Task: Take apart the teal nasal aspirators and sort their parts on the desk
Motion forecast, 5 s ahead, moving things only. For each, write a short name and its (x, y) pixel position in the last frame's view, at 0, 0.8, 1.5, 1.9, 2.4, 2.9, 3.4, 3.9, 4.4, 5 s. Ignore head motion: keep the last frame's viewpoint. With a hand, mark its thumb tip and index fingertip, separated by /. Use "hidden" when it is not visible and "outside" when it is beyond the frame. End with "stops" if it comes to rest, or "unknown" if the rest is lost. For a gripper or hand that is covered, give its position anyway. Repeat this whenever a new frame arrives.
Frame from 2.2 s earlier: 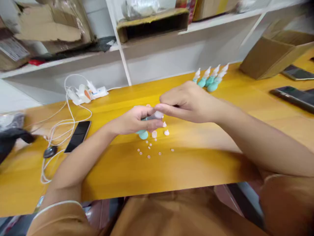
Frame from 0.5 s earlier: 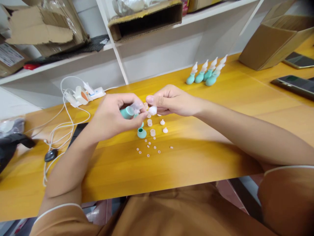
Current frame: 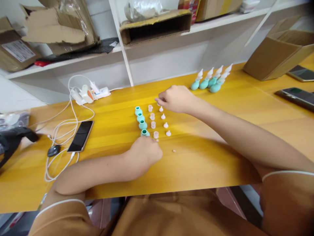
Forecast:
teal aspirator bulb: (139, 109) (140, 105) (135, 91) (135, 101) (137, 103) stops
clear aspirator tube: (143, 104) (141, 99) (152, 69) (151, 88) (151, 102) stops
teal aspirator bulb: (204, 84) (204, 84) (204, 84) (204, 84) (204, 84) (204, 84) (153, 113) (155, 132) (153, 141) (153, 143)
clear aspirator tube: (209, 77) (209, 77) (209, 77) (209, 77) (191, 85) (175, 94) (160, 102) (162, 131) (160, 140) (160, 139)
white aspirator tip: (211, 71) (211, 71) (211, 71) (211, 71) (197, 79) (182, 87) (165, 95) (172, 131) (170, 139) (181, 120)
left hand: (147, 150)/(150, 157) (140, 111)/(142, 97) (138, 91)/(131, 84) (136, 101)/(134, 97) (137, 102)/(135, 98) (130, 95)/(130, 96) (159, 105)/(155, 94) (167, 136)/(165, 133) (165, 147)/(160, 146) (160, 146)/(157, 145)
right hand: (157, 98)/(166, 104) (140, 90)/(158, 101) (142, 69)/(153, 84) unknown

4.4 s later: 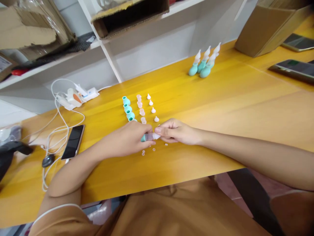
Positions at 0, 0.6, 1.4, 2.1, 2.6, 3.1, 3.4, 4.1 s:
teal aspirator bulb: (144, 138) (143, 141) (144, 136) (144, 132) (149, 133) (154, 135) (158, 136) (163, 151)
clear aspirator tube: (150, 136) (149, 135) (151, 138) (152, 128) (158, 127) (165, 126) (169, 126) (170, 137)
white aspirator tip: (156, 136) (167, 114) (164, 123) (162, 132) hidden hidden hidden (165, 125)
left hand: (154, 144)/(149, 143) (150, 144)/(146, 142) (147, 142)/(144, 143) (158, 134)/(156, 133) (147, 143)/(148, 146) (151, 139)/(162, 134) (165, 141)/(163, 126) (166, 153)/(160, 152)
right hand: (155, 131)/(164, 143) (162, 106)/(179, 114) (159, 117)/(170, 125) (160, 126)/(168, 136) (162, 123)/(175, 126) (156, 135)/(169, 136) (159, 130)/(179, 131) (166, 136)/(183, 138)

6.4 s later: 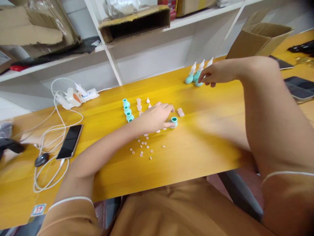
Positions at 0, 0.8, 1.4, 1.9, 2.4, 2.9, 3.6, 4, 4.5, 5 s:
clear aspirator tube: (181, 112) (187, 121) stops
teal aspirator bulb: (189, 79) (189, 79) (189, 79) (190, 79) (168, 89) (150, 125) (150, 129) (147, 124) hidden hidden
clear aspirator tube: (192, 72) (192, 72) (192, 72) (193, 73) (175, 76) (158, 114) (159, 127) (157, 124) (156, 133) (156, 139)
white aspirator tip: (194, 66) (194, 66) (194, 66) (195, 69) (179, 69) (164, 108) (169, 124) (169, 131) (167, 129) (175, 105)
left hand: (172, 124)/(171, 115) (152, 157)/(149, 157) (148, 130)/(147, 132) (150, 116)/(146, 115) (147, 88)/(146, 86) (165, 110)/(160, 121) (166, 133)/(156, 132) (167, 135)/(161, 131) (149, 141)/(145, 146) (151, 140)/(146, 144)
right hand: (204, 79)/(200, 81) (179, 126)/(187, 120) unknown

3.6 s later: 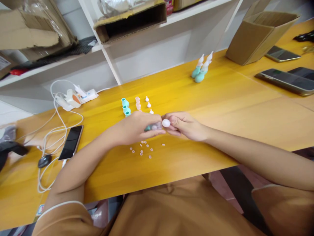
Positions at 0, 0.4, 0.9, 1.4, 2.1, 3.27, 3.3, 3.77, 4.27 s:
teal aspirator bulb: (148, 128) (144, 123) hidden hidden (150, 116) (161, 111) stops
clear aspirator tube: (156, 126) (154, 123) (154, 132) (155, 138) (160, 113) (171, 105) (171, 105) (169, 109) (168, 112)
white aspirator tip: (166, 123) (166, 130) (164, 127) (173, 103) (181, 110) stops
left hand: (164, 131)/(155, 131) (165, 134)/(159, 129) (148, 140)/(144, 146) (150, 139)/(145, 143) (156, 118)/(159, 107) (161, 113)/(164, 108) stops
right hand: (168, 118)/(175, 131) (169, 126)/(175, 137) (164, 128)/(182, 129) (172, 100)/(185, 108) (176, 101)/(187, 109) (169, 108)/(171, 104) (169, 108)/(171, 105) (171, 112)/(167, 111) (209, 48)/(224, 62)

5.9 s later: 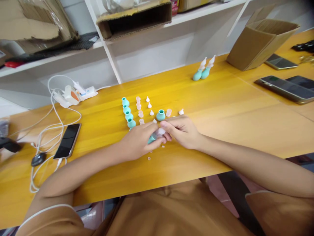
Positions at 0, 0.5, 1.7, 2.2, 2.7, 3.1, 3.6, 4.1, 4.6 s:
teal aspirator bulb: (152, 138) (144, 144) (144, 132) (141, 133) (146, 122) (150, 114) (154, 105) (163, 97) (161, 106)
clear aspirator tube: (158, 134) (151, 142) (152, 128) (150, 130) (144, 146) (156, 163) (161, 98) (170, 93) (179, 84)
white aspirator tip: (161, 131) (161, 138) (160, 134) (160, 135) hidden hidden hidden (179, 102) hidden
left hand: (162, 139)/(163, 137) (147, 144)/(148, 147) (160, 138)/(151, 134) (149, 135)/(147, 135) (142, 148)/(137, 149) (155, 164)/(148, 162) (157, 105)/(157, 103) (164, 100)/(166, 98) (165, 106)/(161, 105)
right hand: (160, 123)/(168, 141) (157, 127)/(176, 140) (159, 126)/(171, 141) (158, 126)/(172, 140) (155, 145)/(166, 149) (157, 144)/(167, 147) (179, 97)/(189, 101) (171, 85)/(180, 97) (167, 68)/(177, 92)

